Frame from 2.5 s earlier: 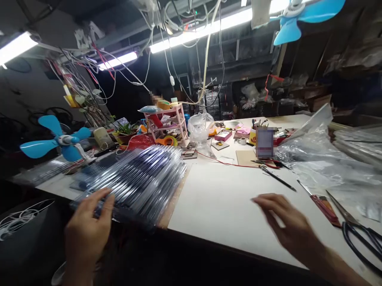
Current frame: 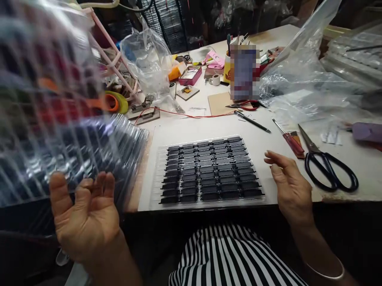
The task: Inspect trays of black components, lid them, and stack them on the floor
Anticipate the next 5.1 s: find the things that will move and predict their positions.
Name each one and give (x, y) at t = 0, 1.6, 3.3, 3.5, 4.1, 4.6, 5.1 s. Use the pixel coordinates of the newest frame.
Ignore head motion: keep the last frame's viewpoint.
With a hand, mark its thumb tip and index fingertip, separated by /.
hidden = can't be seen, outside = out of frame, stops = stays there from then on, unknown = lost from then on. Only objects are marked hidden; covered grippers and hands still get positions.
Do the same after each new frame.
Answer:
clear tray of black components: (206, 172) (206, 172) (211, 190) (212, 185) (205, 184) stops
clear ribbed plastic lid: (51, 107) (27, 176) stops
left hand: (88, 183)/(54, 176) (167, 187)/(159, 167) (131, 177)/(148, 164) (122, 179)/(140, 157) (148, 175)/(151, 164) (148, 180)/(148, 163) (148, 180)/(150, 163)
right hand: (275, 167)/(269, 152) (262, 171)/(257, 160) unknown

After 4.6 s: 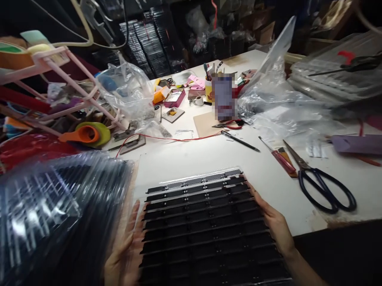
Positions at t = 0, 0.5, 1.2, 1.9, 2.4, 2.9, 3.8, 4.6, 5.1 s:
clear tray of black components: (203, 230) (201, 230) (195, 231) (195, 225) (200, 223) (200, 221) (199, 219) (193, 208) (192, 208)
left hand: (132, 231)/(132, 205) (131, 232)/(135, 206) (128, 233)/(134, 206) (131, 228)/(136, 205) (133, 228)/(136, 203) (131, 225)/(138, 203) (132, 222)/(142, 201) (133, 228)/(138, 205) (132, 225)/(137, 206)
right hand: (257, 189)/(240, 181) (255, 187)/(234, 184) (246, 190)/(242, 190) (252, 186)/(232, 183) (246, 192)/(240, 197) (247, 193)/(239, 194) (247, 196)/(241, 196) (252, 188)/(241, 175) (264, 186)/(241, 174)

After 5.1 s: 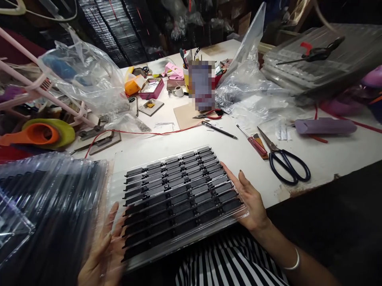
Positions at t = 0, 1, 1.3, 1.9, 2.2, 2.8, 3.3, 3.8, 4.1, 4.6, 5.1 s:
clear tray of black components: (174, 200) (177, 192) (175, 192) (170, 192) (169, 192) (172, 190) (173, 185) (173, 184) (171, 184) (166, 186) (165, 185)
left hand: (109, 229)/(115, 208) (110, 231)/(114, 207) (105, 231)/(113, 208) (102, 234)/(110, 210) (102, 232)/(111, 209) (107, 228)/(116, 206) (102, 239)/(115, 207) (110, 240)/(115, 209) (111, 243)/(114, 210) (110, 232)/(107, 210) (113, 230)/(107, 209)
right hand: (240, 171)/(220, 162) (232, 177)/(224, 166) (228, 179)/(221, 173) (225, 176)/(216, 170) (225, 176)/(216, 166) (231, 176)/(218, 170) (227, 175)/(216, 171) (230, 176)/(220, 170) (229, 179)/(220, 173) (224, 180)/(211, 177) (223, 180)/(210, 178)

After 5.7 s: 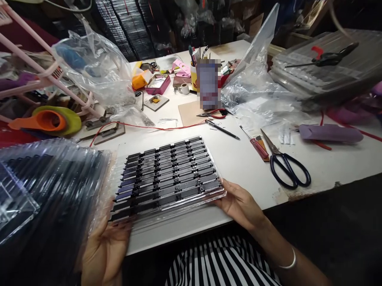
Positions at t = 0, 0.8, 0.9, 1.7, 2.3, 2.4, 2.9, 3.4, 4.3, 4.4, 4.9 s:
clear tray of black components: (164, 178) (166, 176) (166, 177) (171, 178) (165, 178) (166, 177) (161, 177) (164, 174) (163, 195) (167, 196) (178, 189)
left hand: (112, 212)/(110, 193) (110, 213)/(113, 194) (109, 214)/(113, 195) (113, 218)/(119, 197) (99, 216)/(112, 197) (98, 215)/(112, 196) (92, 210)/(111, 194) (97, 206)/(111, 192) (146, 243)/(135, 222) (138, 240)/(124, 220) (158, 162)/(156, 147)
right hand: (223, 180)/(209, 177) (224, 182)/(213, 187) (224, 182)/(213, 186) (225, 182)/(215, 184) (226, 184)/(213, 189) (227, 184)/(215, 189) (230, 184)/(218, 192) (234, 182)/(219, 193) (208, 166)/(202, 154) (208, 169)/(203, 161) outside/(149, 277)

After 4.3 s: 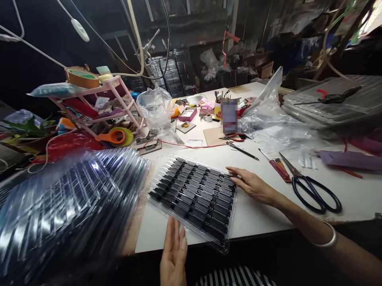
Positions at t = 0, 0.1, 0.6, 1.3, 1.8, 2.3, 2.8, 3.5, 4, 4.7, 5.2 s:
clear tray of black components: (194, 197) (198, 198) (205, 195) (205, 191) stops
clear ribbed plastic lid: (54, 207) (54, 207) (54, 207) (54, 207) (54, 207) (54, 207) (54, 207) (54, 207) (54, 207) (53, 210) (76, 196)
left hand: (180, 236)/(170, 218) (175, 230)/(162, 213) (192, 169)/(189, 158) (159, 193)/(155, 182) (163, 197)/(156, 185) (163, 201)/(155, 189) (162, 201)/(156, 190) (169, 200)/(160, 189) (96, 196)/(119, 183) (125, 176)/(109, 163) unknown
right hand: (232, 176)/(227, 168) (233, 179)/(227, 174) (206, 284)/(189, 255) (243, 191)/(242, 171) (224, 165)/(225, 152) (257, 189)/(251, 172) (247, 189)/(245, 174) (253, 188)/(244, 174) (251, 192)/(245, 178) (251, 193)/(245, 180) (250, 190)/(242, 180)

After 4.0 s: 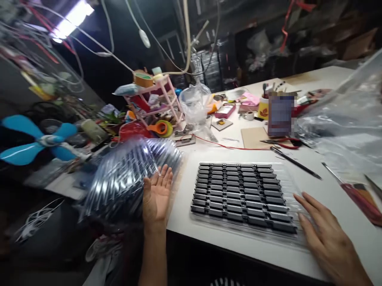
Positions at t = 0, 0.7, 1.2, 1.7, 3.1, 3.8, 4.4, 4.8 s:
clear tray of black components: (242, 195) (242, 195) (242, 195) (242, 195) (236, 194) (246, 230) (238, 183) (238, 204)
clear ribbed plastic lid: (119, 179) (123, 180) (135, 172) (145, 167) (239, 191) (249, 226) (236, 175) (242, 207)
left hand: (146, 175)/(160, 168) (167, 165)/(156, 151) unknown
right hand: (299, 215)/(293, 195) (299, 215)/(292, 197) (298, 212)/(287, 196) (296, 212)/(287, 197) (303, 193)/(298, 178) (360, 268)/(310, 224) unknown

